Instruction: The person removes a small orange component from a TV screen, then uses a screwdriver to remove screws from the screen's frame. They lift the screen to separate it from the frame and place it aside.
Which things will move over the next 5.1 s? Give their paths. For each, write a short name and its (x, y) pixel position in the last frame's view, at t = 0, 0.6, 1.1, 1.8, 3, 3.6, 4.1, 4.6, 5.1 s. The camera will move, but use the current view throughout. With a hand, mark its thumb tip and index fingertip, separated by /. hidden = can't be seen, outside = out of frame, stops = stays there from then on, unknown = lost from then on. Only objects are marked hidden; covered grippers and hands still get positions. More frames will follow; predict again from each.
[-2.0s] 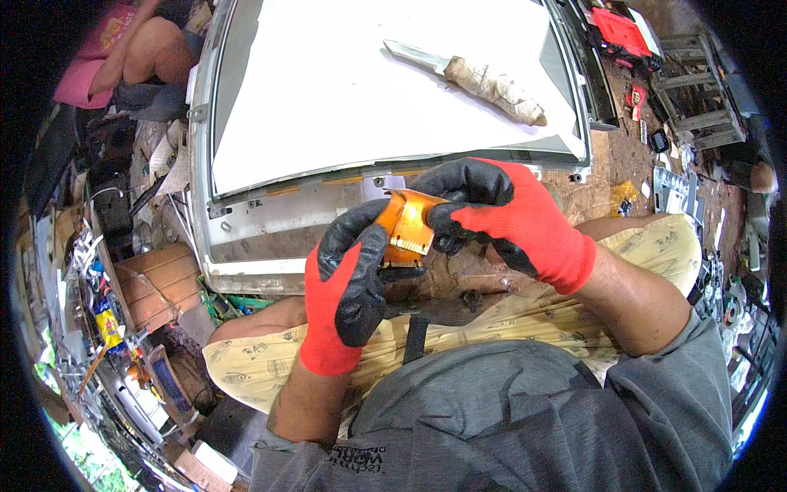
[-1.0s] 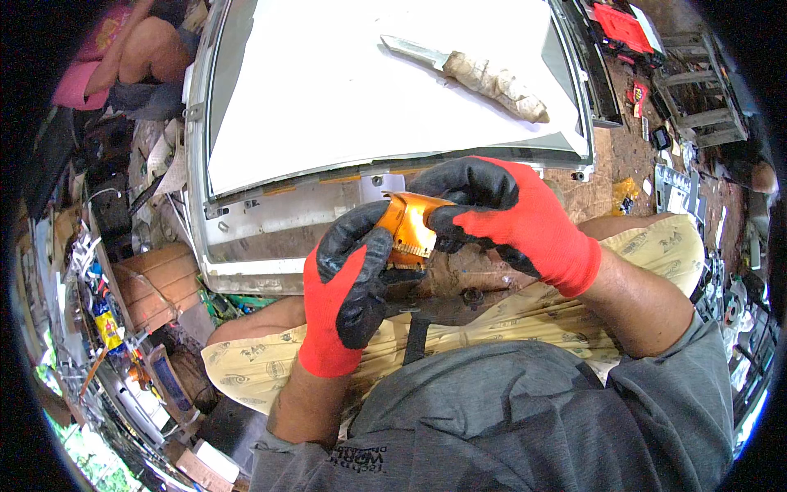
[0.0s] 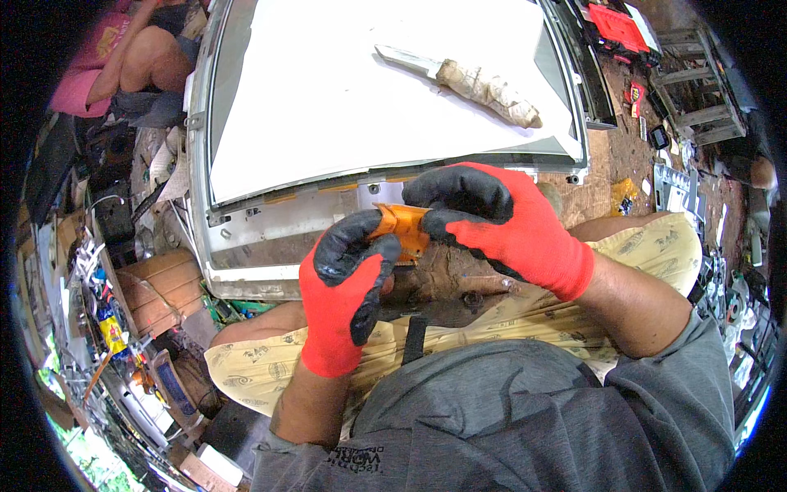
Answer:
bunch of orange flexible circuit films: (403, 229) (404, 239) (392, 239) (394, 242) (416, 248) (419, 240) (415, 221) (412, 224) (412, 233)
left hand: (389, 245)/(375, 218) (402, 254)/(388, 228) (375, 249)/(358, 222) (381, 251)/(363, 226) (390, 246)/(394, 225) (389, 239)/(397, 226) (396, 257)/(379, 200) (389, 255)/(377, 201) (400, 254)/(389, 206)
right hand: (446, 230)/(423, 197) (446, 254)/(426, 218) (443, 251)/(431, 207) (445, 250)/(430, 209) (440, 233)/(415, 208) (452, 231)/(414, 203) (449, 223)/(416, 187) (444, 225)/(417, 190) (445, 232)/(410, 191)

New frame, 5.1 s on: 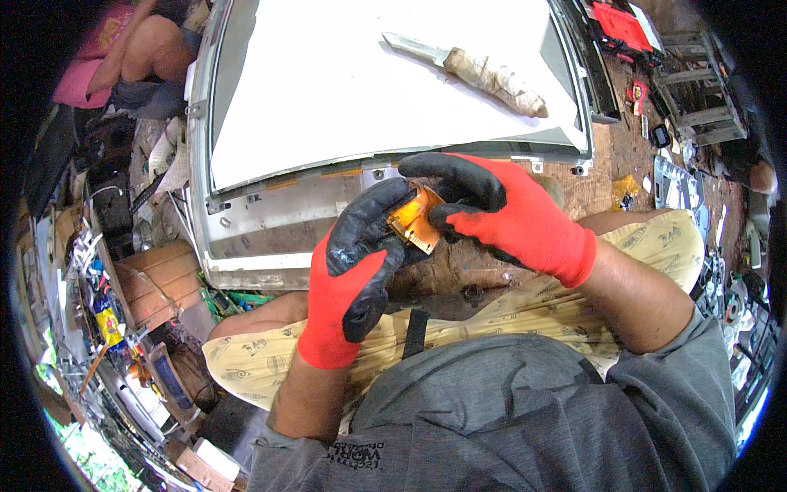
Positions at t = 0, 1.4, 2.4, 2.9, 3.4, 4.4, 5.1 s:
bunch of orange flexible circuit films: (417, 219) (427, 236) (422, 227) (423, 233) (420, 233) (417, 219) (416, 214)
left hand: (404, 241)/(394, 192) (395, 232)/(393, 212) (386, 249)/(375, 212) (385, 256)/(386, 219) (381, 235)/(388, 222) (375, 253)/(367, 225) (376, 256)/(382, 235)
right hand: (451, 218)/(416, 176) (452, 225)/(414, 202) (460, 225)/(416, 188) (461, 233)/(418, 193) (459, 234)/(414, 189) (459, 216)/(421, 172) (470, 206)/(433, 175)

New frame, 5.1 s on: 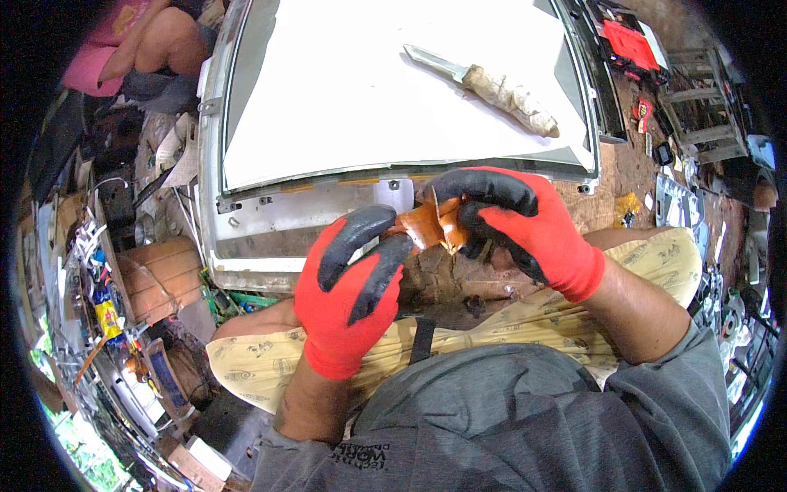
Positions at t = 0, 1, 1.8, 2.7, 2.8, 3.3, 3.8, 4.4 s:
bunch of orange flexible circuit films: (433, 225) (435, 247) (428, 230) (433, 232) (431, 234) (437, 243) (445, 246) (447, 250)
left hand: (391, 265)/(401, 244) (414, 287)/(418, 270) (382, 282)/(393, 273) (408, 247)/(409, 240) (409, 246)/(410, 243) (399, 237)/(411, 239) (410, 245)/(417, 235) (407, 248)/(417, 231)
right hand: (484, 221)/(451, 189) (470, 262)/(451, 224) (481, 192)/(482, 185) (462, 238)/(469, 216) (460, 237)/(464, 217) (468, 232)/(455, 219) (461, 222)/(454, 229) (461, 224)/(455, 236)

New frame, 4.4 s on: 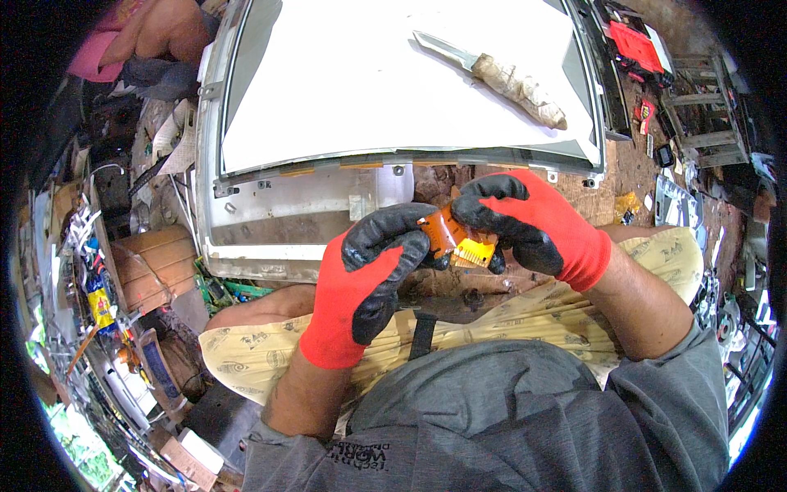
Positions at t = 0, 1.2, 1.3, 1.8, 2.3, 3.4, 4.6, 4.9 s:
bunch of orange flexible circuit films: (453, 237) (450, 234) (451, 232) (443, 229) (431, 226) (439, 238) stops
left hand: (412, 234)/(421, 217) (412, 233)/(412, 216) (410, 232)/(410, 215) (401, 228)/(403, 204) (423, 249)/(413, 211) (416, 245)/(398, 193) (411, 241)/(388, 200) (412, 244)/(390, 200)
right hand: (468, 210)/(461, 223) (469, 215)/(457, 218) (476, 235)/(456, 213) (470, 213)/(457, 218) (459, 233)/(458, 220) (472, 221)/(451, 218) (469, 231)/(439, 216) (471, 230)/(440, 217)

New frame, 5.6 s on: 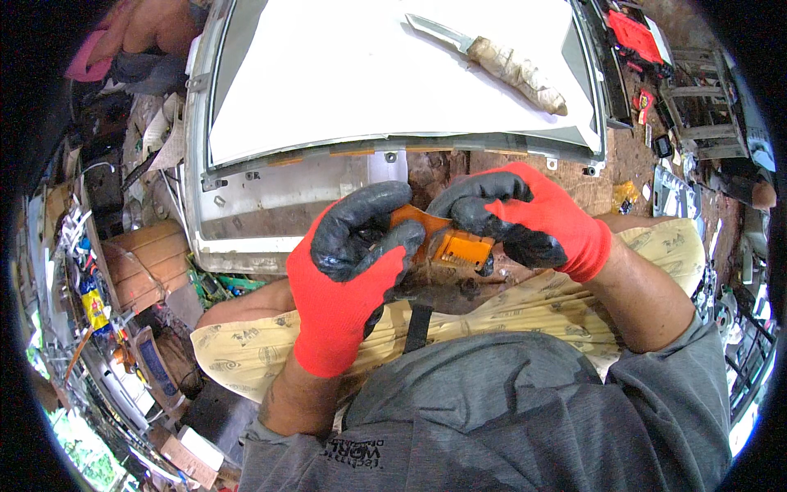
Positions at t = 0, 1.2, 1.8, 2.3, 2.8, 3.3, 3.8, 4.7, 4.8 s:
bunch of orange flexible circuit films: (439, 237) (429, 232) (439, 238) (425, 227) (413, 217) (416, 211) (450, 234) (448, 237) (460, 250)
left hand: (407, 237)/(388, 193) (406, 238)/(374, 183) (410, 240)/(389, 191) (391, 225)/(372, 193) (376, 212)/(375, 200) (377, 211)/(385, 207) (400, 240)/(405, 177) (393, 232)/(380, 203) (369, 213)/(361, 193)
right hand: (475, 216)/(440, 206) (462, 219)/(435, 204) (466, 210)/(445, 208) (462, 228)/(441, 210) (454, 239)/(430, 215) (455, 228)/(434, 209) (469, 251)/(452, 230) (461, 241)/(447, 244) (461, 235)/(439, 229)

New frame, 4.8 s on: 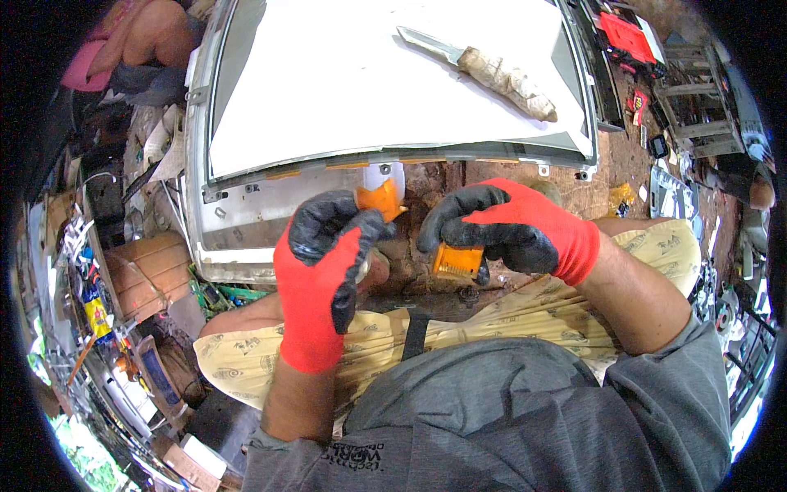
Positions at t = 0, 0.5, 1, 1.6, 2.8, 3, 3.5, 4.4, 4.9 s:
bunch of orange flexible circuit films: (453, 258) (424, 232) (414, 224) (410, 223) (416, 239) (416, 237) (416, 232) (419, 223) (417, 229)
left hand: (365, 224)/(357, 205) (390, 233)/(391, 214) (398, 243)/(382, 203) (401, 249)/(385, 200) (383, 232)/(380, 194) (389, 240)/(387, 196) (415, 253)/(389, 187) (414, 241)/(384, 175) (413, 245)/(388, 187)
right hand: (453, 244)/(433, 238) (451, 227)/(417, 186) (457, 218)/(425, 188) (455, 227)/(440, 216) (456, 243)/(436, 223) (457, 245)/(439, 221) (456, 241)/(433, 212) (449, 241)/(438, 208) (451, 245)/(446, 227)

